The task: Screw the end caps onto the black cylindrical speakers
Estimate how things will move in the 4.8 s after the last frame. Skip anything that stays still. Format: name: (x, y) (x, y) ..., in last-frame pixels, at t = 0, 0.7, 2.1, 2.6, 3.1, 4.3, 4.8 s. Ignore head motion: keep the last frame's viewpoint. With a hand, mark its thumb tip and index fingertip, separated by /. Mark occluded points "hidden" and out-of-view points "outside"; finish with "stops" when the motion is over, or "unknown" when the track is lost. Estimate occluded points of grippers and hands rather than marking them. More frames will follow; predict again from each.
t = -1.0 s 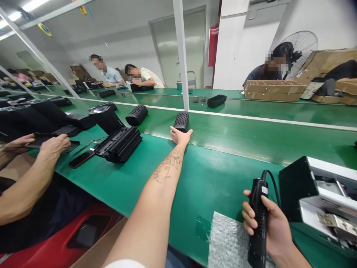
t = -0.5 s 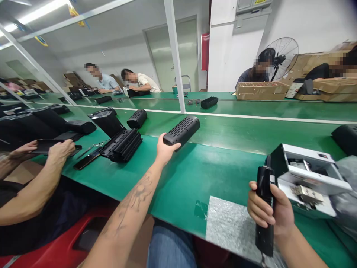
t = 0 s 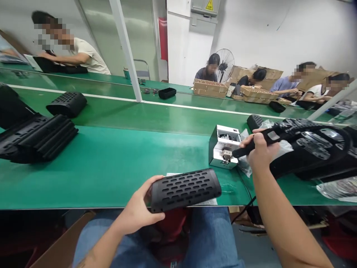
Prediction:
black electric screwdriver: (262, 140) hidden (244, 176) (240, 178) (235, 180) (212, 178) (251, 141)
black perforated speaker housing: (185, 190) (190, 186) (191, 186) (194, 187) (192, 186) (184, 188) (191, 187)
left hand: (162, 211)/(162, 178) (172, 207)/(167, 173) (173, 208)/(167, 173) stops

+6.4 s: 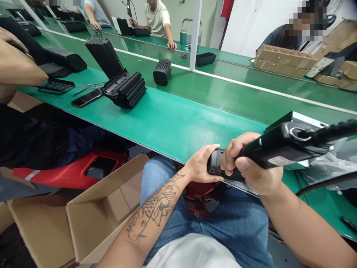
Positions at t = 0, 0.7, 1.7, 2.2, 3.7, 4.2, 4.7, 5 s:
black electric screwdriver: (271, 149) outside outside outside (349, 178) outside outside outside
black perforated speaker housing: (229, 167) (236, 167) (236, 163) (236, 165) (236, 166) (244, 168) (235, 165) (237, 165)
left hand: (223, 181)/(221, 148) (226, 192)/(213, 163) (252, 185)/(252, 154) (248, 184)/(251, 155) (250, 184)/(253, 155) (253, 184)/(253, 159) (249, 182)/(251, 155) (246, 189)/(256, 157)
right hand: (234, 163)/(235, 155) outside outside outside (341, 180)/(332, 173) unknown

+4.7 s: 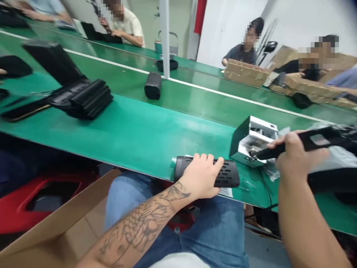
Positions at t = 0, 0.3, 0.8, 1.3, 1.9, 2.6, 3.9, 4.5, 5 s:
black electric screwdriver: (298, 144) (324, 156) (289, 179) (261, 170) (263, 177) (308, 142) (224, 157) (311, 162) (304, 156)
black perforated speaker housing: (208, 172) (208, 173) (208, 174) (207, 174) (207, 174) (218, 174) (204, 174) (215, 175) (203, 148)
left hand: (221, 188)/(221, 160) (217, 196)/(224, 162) (203, 188)/(213, 159) (204, 188)/(212, 160) (202, 186)/(211, 161) (195, 186)/(202, 153) (196, 190)/(196, 156) (191, 195)/(193, 154) (186, 161)/(179, 139)
right hand: (289, 129)/(289, 133) (308, 144)/(316, 148) (248, 178)/(248, 168) (230, 176)/(231, 173) (230, 184)/(234, 175) (293, 133)/(295, 138) (193, 171)/(198, 165) (309, 171)/(281, 156) outside/(319, 148)

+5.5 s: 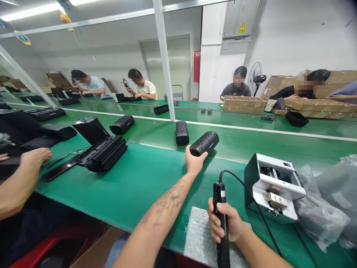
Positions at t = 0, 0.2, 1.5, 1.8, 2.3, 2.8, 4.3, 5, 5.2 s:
black electric screwdriver: (221, 221) (218, 217) hidden (350, 199) (332, 202) outside outside (333, 209) outside
black perforated speaker housing: (204, 144) (212, 136) (235, 168) stops
black perforated speaker housing: (182, 132) (182, 132) (206, 207) (225, 249) stops
left hand: (205, 155)/(190, 147) (218, 146)/(205, 139) (184, 224)/(182, 190) (191, 256)/(200, 213) (199, 262)/(197, 213) (201, 262)/(197, 212) (203, 265)/(198, 214) stops

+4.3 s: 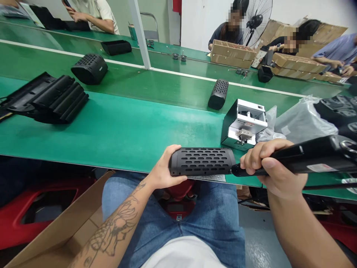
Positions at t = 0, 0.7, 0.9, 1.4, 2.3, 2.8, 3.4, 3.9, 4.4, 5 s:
black electric screwdriver: (290, 159) (287, 122) (303, 132) (264, 157) (251, 158) (288, 119) (251, 169) (201, 152) (201, 150) (292, 120)
black perforated speaker housing: (202, 162) (203, 162) (203, 161) (201, 162) (200, 162) (203, 161) (203, 162) (194, 163) (193, 164) (195, 165)
left hand: (185, 177)/(181, 147) (185, 177)/(180, 148) (185, 177)/(180, 147) (186, 178)/(181, 148) (187, 178)/(181, 148) (186, 178)/(180, 148) (188, 179)/(181, 148) (189, 181)/(181, 149) (189, 182)/(182, 149) (193, 195)/(174, 170)
right hand: (263, 161)/(266, 158) (268, 114)/(273, 120) (291, 121)/(295, 123) (229, 157)/(234, 151) (229, 160)/(232, 158) (275, 110)/(280, 115) (265, 165)/(260, 149) (174, 159)/(181, 152) (171, 165)/(179, 158) (274, 109)/(278, 110)

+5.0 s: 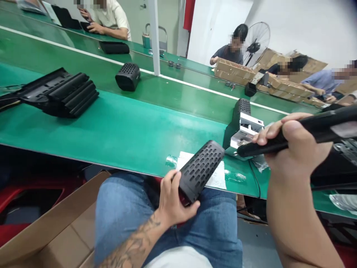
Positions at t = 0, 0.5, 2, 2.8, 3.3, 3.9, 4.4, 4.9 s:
black electric screwdriver: (296, 136) (288, 137) (283, 163) (289, 137) (290, 168) (261, 155) (257, 160) (285, 131)
black perforated speaker housing: (201, 170) (208, 179) (203, 164) (207, 164) stops
left hand: (196, 200)/(182, 173) (216, 203)/(233, 183) (219, 178)/(213, 151) (213, 183)/(217, 152) (206, 180)/(211, 152) stops
right hand: (281, 126)/(284, 126) (275, 128)/(281, 132) (257, 163)/(260, 163) (275, 131)/(279, 134) (264, 166)/(264, 160) (230, 159)/(235, 158) (226, 170)/(230, 164) (274, 124)/(276, 129)

